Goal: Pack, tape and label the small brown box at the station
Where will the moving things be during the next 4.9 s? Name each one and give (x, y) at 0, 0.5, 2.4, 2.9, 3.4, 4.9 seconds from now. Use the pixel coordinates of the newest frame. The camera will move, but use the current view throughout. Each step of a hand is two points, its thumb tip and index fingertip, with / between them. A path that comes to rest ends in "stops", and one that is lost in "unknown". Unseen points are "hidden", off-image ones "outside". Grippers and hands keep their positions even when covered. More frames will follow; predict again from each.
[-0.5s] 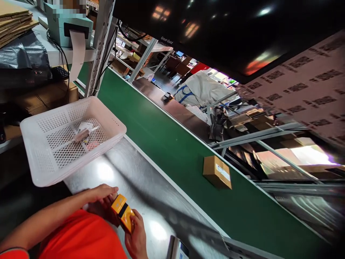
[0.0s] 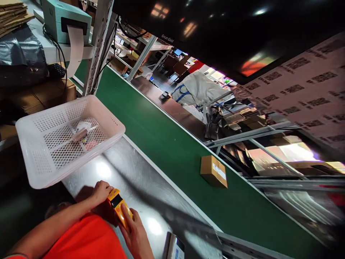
small brown cardboard box: (105, 206) (104, 206) (94, 204) (96, 205) (98, 206) (100, 205)
yellow tape dispenser with tape roll: (120, 209) (120, 209) (107, 209) (109, 209) (122, 220) (172, 248)
left hand: (112, 187)/(109, 194) (111, 183)/(109, 189) (93, 192)/(99, 186) (93, 205)/(105, 192) (106, 183)/(105, 180) (102, 187)/(97, 192)
right hand: (123, 224)/(122, 206) (120, 224)/(120, 205) (115, 218)/(108, 199) (116, 222)/(109, 204) (122, 228)/(114, 209) (158, 233)/(152, 224)

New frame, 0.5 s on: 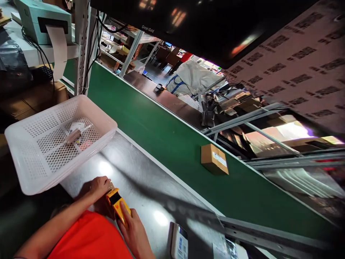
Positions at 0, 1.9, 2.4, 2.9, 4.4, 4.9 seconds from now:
small brown cardboard box: (104, 204) (95, 203) (97, 204) (99, 204) (101, 204) hidden
yellow tape dispenser with tape roll: (118, 205) (105, 207) (106, 206) (120, 215) (173, 238) (174, 238)
left hand: (109, 181)/(109, 187) (93, 192)/(99, 185) (94, 204)/(104, 190) (105, 181)/(104, 178) (101, 185)/(97, 191) unknown
right hand: (122, 220)/(120, 201) (116, 214)/(108, 197) (116, 218)/(109, 201) (124, 224)/(114, 206) (160, 225)/(154, 217) unknown

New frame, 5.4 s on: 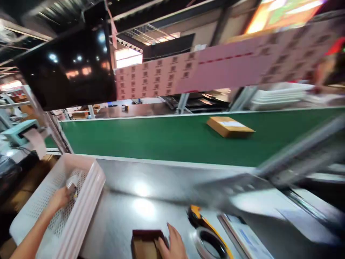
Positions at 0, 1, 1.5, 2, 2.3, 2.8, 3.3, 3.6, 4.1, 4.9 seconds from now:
small brown cardboard box: hidden (153, 255) (152, 251) (144, 246) (148, 244) (147, 252) outside (137, 257) outside outside
yellow tape dispenser with tape roll: (208, 235) (208, 235) (208, 235) (208, 235) (208, 235) (203, 238) (142, 242) (140, 246) stops
small pinkish item in clear wrap: (95, 210) (152, 245) (149, 243) (146, 243) (145, 240) hidden hidden hidden hidden hidden

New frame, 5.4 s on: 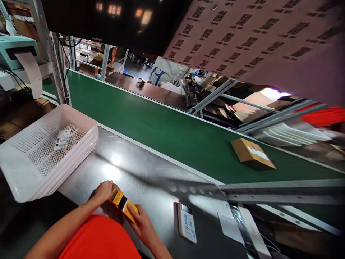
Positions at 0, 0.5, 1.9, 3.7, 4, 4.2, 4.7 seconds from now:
small brown cardboard box: (111, 201) (109, 196) (97, 173) hidden hidden hidden hidden
yellow tape dispenser with tape roll: (125, 206) (128, 212) hidden hidden hidden hidden (198, 231)
white shipping label: (63, 139) (63, 139) (63, 139) hidden (80, 139) (90, 156) (116, 201)
left hand: (112, 183)/(113, 187) (108, 178)/(104, 187) (101, 165)/(104, 170) (82, 142)/(72, 144) (87, 151)/(87, 145) unknown
right hand: (132, 219)/(124, 203) (137, 228)/(127, 210) unknown

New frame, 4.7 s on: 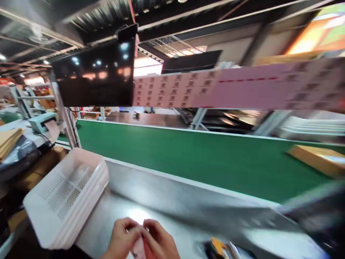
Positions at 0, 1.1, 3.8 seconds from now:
small brown cardboard box: hidden (161, 239) (150, 238)
white shipping label: (139, 248) (145, 255) (161, 253)
left hand: (143, 227)/(142, 232) (145, 231)/(143, 243) outside/(148, 253)

